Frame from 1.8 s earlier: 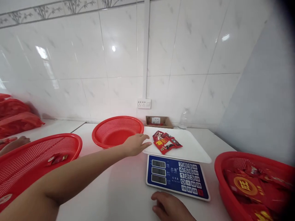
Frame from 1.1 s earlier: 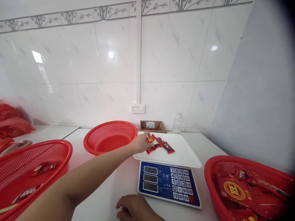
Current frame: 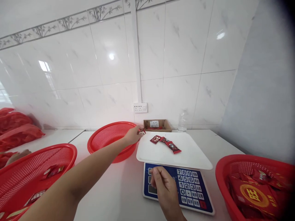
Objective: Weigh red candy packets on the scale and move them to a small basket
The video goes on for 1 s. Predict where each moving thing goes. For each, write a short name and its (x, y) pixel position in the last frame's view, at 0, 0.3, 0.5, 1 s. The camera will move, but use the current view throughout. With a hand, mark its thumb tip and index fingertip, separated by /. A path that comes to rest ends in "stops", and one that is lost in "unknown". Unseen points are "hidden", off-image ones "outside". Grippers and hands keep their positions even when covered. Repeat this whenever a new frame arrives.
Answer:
red and yellow candy packet: (117, 148) (108, 150) stops
small red candy packet: (142, 131) (122, 132) (122, 134) (121, 141)
left hand: (142, 134)/(142, 131) (124, 133)/(123, 132) (132, 131)/(132, 127) (181, 150)/(172, 138)
right hand: (154, 168)/(150, 175) (149, 172)/(144, 179) (145, 175)/(141, 183) (137, 188)/(134, 197)

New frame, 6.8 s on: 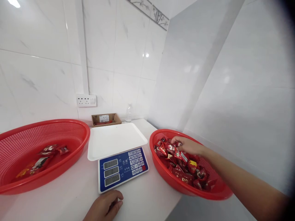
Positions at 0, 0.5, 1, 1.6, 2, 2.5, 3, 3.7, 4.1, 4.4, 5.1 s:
handful of red candy packets: (174, 146) (160, 127) (121, 136) (117, 140) (116, 140) (120, 139) stops
pair of red candy packets: hidden hidden hidden hidden hidden hidden hidden hidden hidden (163, 148) (150, 131)
left hand: (122, 201)/(123, 203) (120, 203)/(124, 201) (120, 207)/(124, 202) (119, 207)/(124, 202) (119, 208)/(124, 202) (119, 204)/(123, 202) (121, 202)/(123, 202) (121, 202)/(123, 201) (120, 202)/(123, 201) (120, 202)/(123, 201) (119, 205)/(123, 201)
right hand: (179, 148)/(173, 144) (164, 128)/(160, 124) (129, 129)/(124, 124) (123, 130)/(122, 123) (117, 139)/(117, 134) (155, 136)/(154, 138) (165, 155)/(159, 143) (168, 148)/(166, 148) (169, 151)/(169, 148) (164, 154)/(163, 153) (151, 134)/(149, 134)

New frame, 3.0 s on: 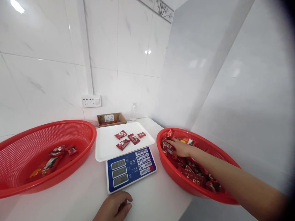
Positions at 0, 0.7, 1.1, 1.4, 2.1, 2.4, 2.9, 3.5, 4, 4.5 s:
pair of red candy packets: hidden hidden hidden (171, 147) (156, 130) (141, 134) (135, 138) (132, 139) (130, 142) (133, 142)
left hand: (130, 204)/(133, 203) (130, 203)/(132, 203) (129, 204)/(132, 203) (130, 204)/(132, 203) (128, 206)/(132, 203) (127, 207)/(132, 202) stops
right hand: (173, 155)/(165, 142) (176, 148)/(174, 148) (177, 151)/(178, 148) (173, 154)/(171, 153) (157, 134)/(155, 133) (142, 133)/(138, 129) (136, 141)/(133, 133) (133, 140)/(130, 133) (130, 144)/(126, 134) (139, 138)/(137, 132)

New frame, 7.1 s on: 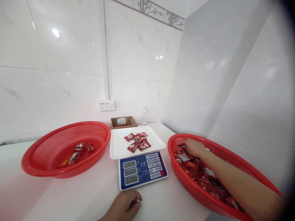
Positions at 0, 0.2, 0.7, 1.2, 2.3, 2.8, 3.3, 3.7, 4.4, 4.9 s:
small dark red candy packet: hidden (176, 134) (149, 142) hidden (146, 140) stops
red candy packet with white label: hidden hidden hidden hidden (139, 135) (140, 134) (137, 125) (112, 156) (106, 184) (108, 183)

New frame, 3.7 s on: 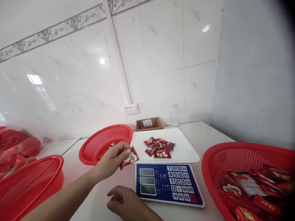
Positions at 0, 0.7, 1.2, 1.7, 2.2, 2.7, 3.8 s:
red candy packet with white label: (129, 158) (126, 183) (128, 183) (128, 183) (132, 185) (132, 185) (132, 180)
left hand: (131, 148)/(128, 154) (121, 175)/(120, 189) (119, 172)/(119, 189) (119, 171)/(121, 190) (120, 172)/(120, 189) (120, 173)/(119, 189) (121, 173)/(117, 187)
right hand: (108, 204)/(107, 197) (121, 175)/(122, 190) (123, 174)/(121, 189) (124, 172)/(121, 191) (121, 177)/(120, 191) (121, 178)/(120, 192) (122, 177)/(123, 189)

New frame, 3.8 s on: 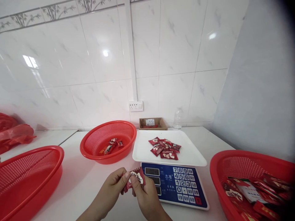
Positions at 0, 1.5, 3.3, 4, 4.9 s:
round red plastic basket: (109, 141) (109, 141) (88, 189) (19, 176) (19, 176)
round red plastic basket: (25, 180) (25, 180) outside (93, 137) (106, 139)
red candy packet with white label: (135, 178) (133, 173) (137, 184) (140, 181) (126, 202)
left hand: (132, 171)/(127, 185) (130, 172)/(129, 175) (62, 169)/(56, 154) (65, 155)/(77, 150) (159, 154)/(157, 140)
right hand: (132, 175)/(131, 187) (135, 170)/(134, 171) (131, 178)/(128, 172) (134, 175)/(132, 170) (118, 204)/(114, 198)

